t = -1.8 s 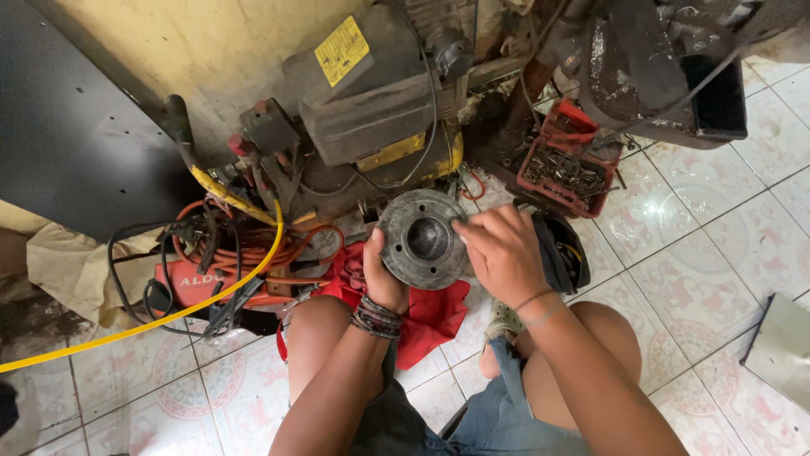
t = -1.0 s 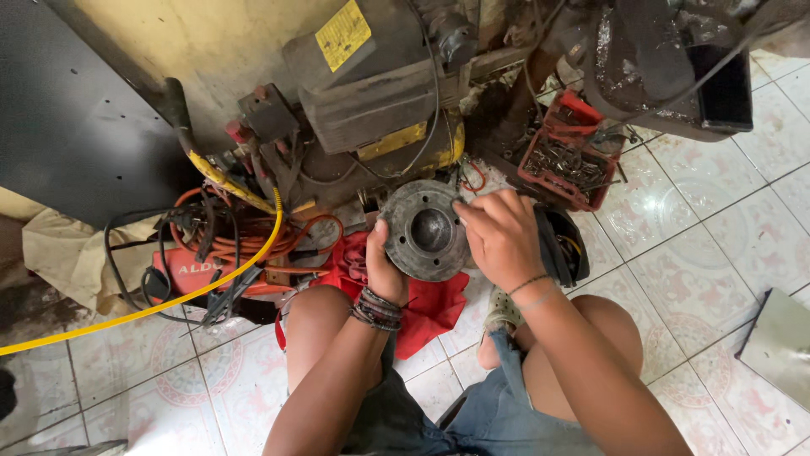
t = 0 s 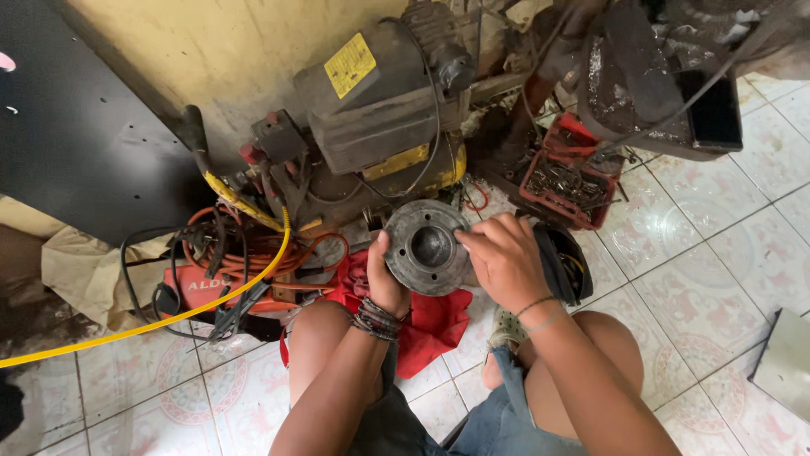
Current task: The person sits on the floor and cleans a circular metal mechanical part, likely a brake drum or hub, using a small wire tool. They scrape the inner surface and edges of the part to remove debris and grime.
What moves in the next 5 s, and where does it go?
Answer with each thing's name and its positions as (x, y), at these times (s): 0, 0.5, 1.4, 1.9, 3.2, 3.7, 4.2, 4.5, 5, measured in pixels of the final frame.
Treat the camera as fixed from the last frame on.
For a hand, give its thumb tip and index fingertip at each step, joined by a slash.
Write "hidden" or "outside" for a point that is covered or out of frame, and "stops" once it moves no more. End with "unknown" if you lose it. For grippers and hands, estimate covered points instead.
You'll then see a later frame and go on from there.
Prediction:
small thin wire tool: hidden hidden (454, 210) (454, 229) (481, 226) (477, 237) (477, 227) (476, 232) (479, 225)
left hand: (383, 230)/(406, 217) (391, 232)/(416, 221) (376, 234)/(400, 219) (367, 232)/(391, 216) (379, 238)/(403, 224) (376, 239)/(401, 223) (377, 239)/(403, 224) (378, 238)/(405, 225) (394, 233)/(421, 226)
right hand: (468, 240)/(457, 237) (460, 228)/(452, 227) (464, 220)/(454, 216) (465, 239)/(454, 235) (473, 230)/(477, 219) (471, 240)/(472, 234) (468, 231)/(470, 225) (470, 236)/(470, 230) (474, 229)/(473, 223)

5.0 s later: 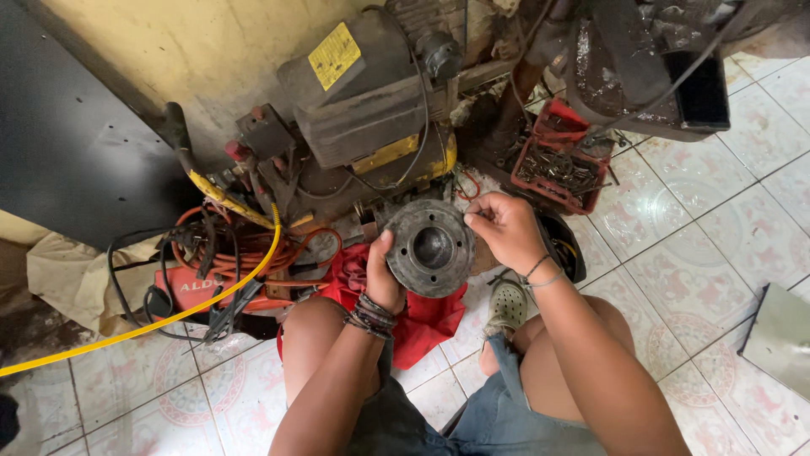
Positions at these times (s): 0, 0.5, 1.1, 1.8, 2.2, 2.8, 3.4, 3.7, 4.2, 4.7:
small thin wire tool: (473, 214) (472, 228) (471, 231) (474, 217) (476, 237) (473, 227) (470, 233) (469, 232) (467, 212) (469, 221)
left hand: (388, 225)/(415, 217) (381, 224)/(405, 215) (382, 222)/(407, 214) (393, 224)/(417, 217) (386, 221)/(414, 216) (380, 219)/(404, 210) (374, 220)/(398, 208) (371, 225)/(393, 210) (373, 233)/(394, 214) (378, 235)/(395, 215)
right hand: (468, 218)/(467, 212) (466, 234)/(466, 228) (466, 232)/(464, 226) (469, 222)/(468, 214) (474, 241)/(471, 240) (466, 233)/(469, 230) (465, 238)/(465, 231) (465, 236)/(464, 230) (464, 216)/(464, 211) (464, 224)/(464, 218)

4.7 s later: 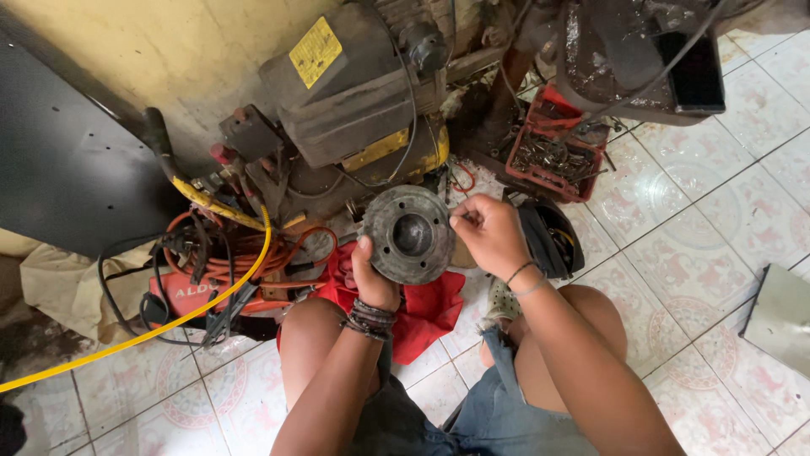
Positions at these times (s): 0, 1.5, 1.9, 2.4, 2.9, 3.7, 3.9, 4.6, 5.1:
round grey metal hub with four holes: (410, 234) (418, 243) (420, 244) (413, 241) (423, 248) (423, 249) (430, 252) (428, 251) (435, 256)
left hand: (366, 235)/(383, 214) (374, 233)/(393, 218) (373, 233)/(395, 218) (366, 229)/(391, 215) (379, 229)/(403, 218) (381, 222)/(406, 215) (390, 222)/(414, 217) (387, 225)/(410, 223) (395, 231)/(418, 228)

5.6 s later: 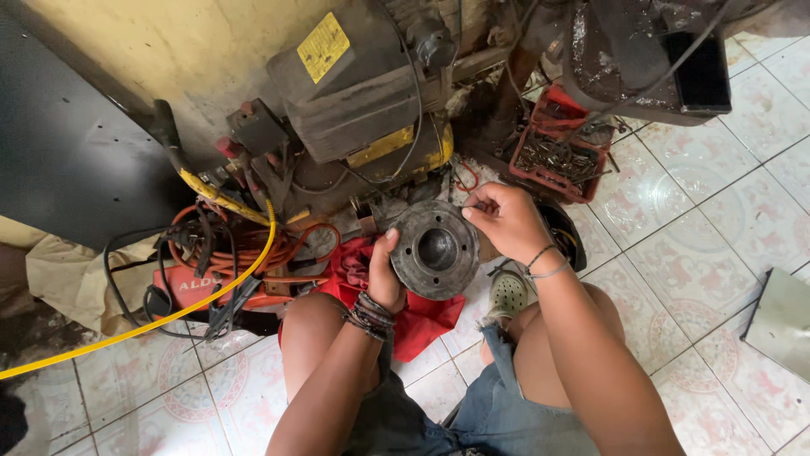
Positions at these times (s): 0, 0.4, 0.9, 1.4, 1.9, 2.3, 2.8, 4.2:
round grey metal hub with four holes: (435, 250) (440, 253) (431, 246) (433, 248) (424, 240) (421, 239) (418, 238) (404, 227)
small thin wire tool: (471, 208) (464, 203) (471, 213) (469, 200) (466, 206) (463, 207) (468, 200) (453, 211)
left hand: (394, 217)/(418, 216) (401, 221)/(425, 220) (389, 216)/(417, 213) (391, 220)/(416, 213) (377, 222)/(402, 207) (375, 222)/(399, 208) (372, 222)/(396, 210) (356, 223)/(378, 206)
right hand: (467, 212)/(465, 205) (458, 208)/(458, 199) (466, 216)/(465, 211) (466, 205)/(465, 199) (459, 211)/(461, 204) (457, 212)/(459, 206) (463, 205)/(464, 201) (448, 213)/(451, 209)

